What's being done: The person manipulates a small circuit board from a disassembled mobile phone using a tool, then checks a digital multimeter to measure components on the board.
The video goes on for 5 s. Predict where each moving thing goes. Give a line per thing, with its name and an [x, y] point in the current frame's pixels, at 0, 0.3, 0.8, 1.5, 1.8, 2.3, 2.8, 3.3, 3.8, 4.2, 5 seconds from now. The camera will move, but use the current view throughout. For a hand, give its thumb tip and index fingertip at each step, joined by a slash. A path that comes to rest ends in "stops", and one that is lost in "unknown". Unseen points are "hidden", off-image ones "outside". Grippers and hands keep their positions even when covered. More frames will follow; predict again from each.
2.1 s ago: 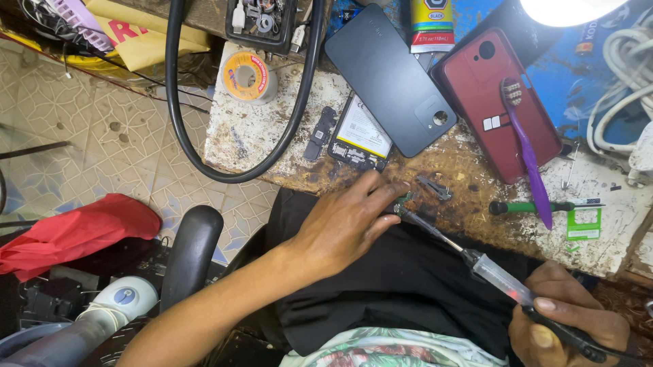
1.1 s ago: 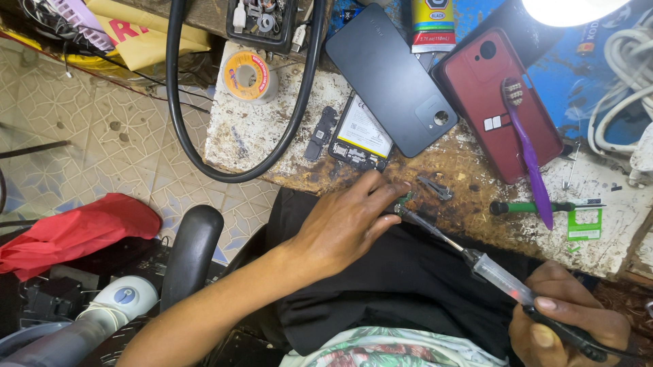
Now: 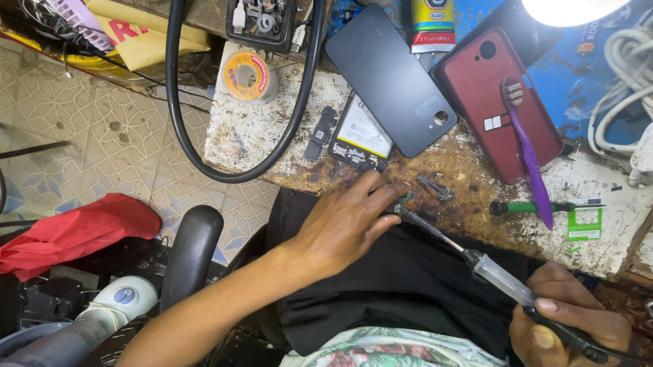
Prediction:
soldering iron with clear and black handle: [503, 279] [502, 279] [503, 280] [503, 281] [502, 279] [503, 280] [517, 280] [543, 286] [505, 294] [480, 302] [469, 297]
left hand: [398, 220]/[406, 190] [398, 221]/[404, 190] [397, 220]/[405, 190] [398, 220]/[406, 190] [398, 220]/[406, 189] [399, 221]/[406, 190] [395, 217]/[409, 187] [393, 221]/[405, 187] [385, 213]/[409, 188] [375, 216]/[409, 191] [381, 218]/[408, 191]
right hand: [549, 323]/[555, 305] [544, 321]/[550, 302] [549, 320]/[553, 307] [547, 322]/[550, 306] [543, 324]/[543, 300] [546, 321]/[550, 304] [557, 320]/[569, 312] [533, 289]/[577, 325] [499, 307]/[528, 323] [474, 314]/[523, 349] [462, 307]/[505, 343]

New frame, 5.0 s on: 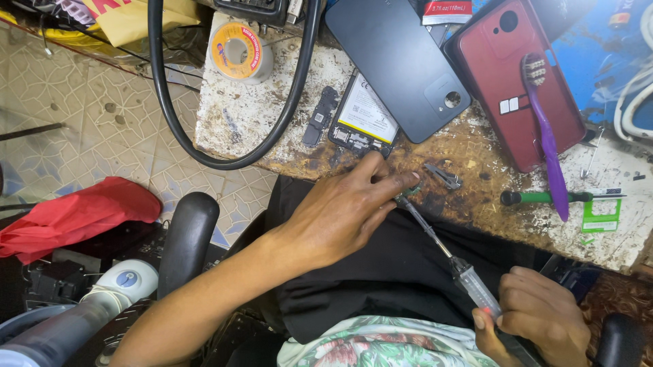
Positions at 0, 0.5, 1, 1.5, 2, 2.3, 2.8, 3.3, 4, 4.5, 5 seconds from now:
soldering iron with clear and black handle: [480, 293] [474, 295] [474, 296] [474, 294] [484, 295] [492, 290] [499, 287] [494, 285] stops
left hand: [387, 207]/[416, 179] [390, 207]/[415, 178] [390, 207]/[414, 179] [390, 206]/[415, 180] [395, 211]/[415, 179] [402, 217]/[412, 171] [396, 211]/[412, 177] stops
right hand: [473, 304]/[517, 342] [468, 304]/[509, 341] [469, 303]/[511, 343] [469, 302]/[510, 341] [480, 306]/[519, 342] [486, 308]/[522, 332] [499, 307]/[519, 309] [493, 304]/[513, 308] [491, 304]/[511, 311] [488, 307]/[508, 311] [488, 311]/[505, 312]

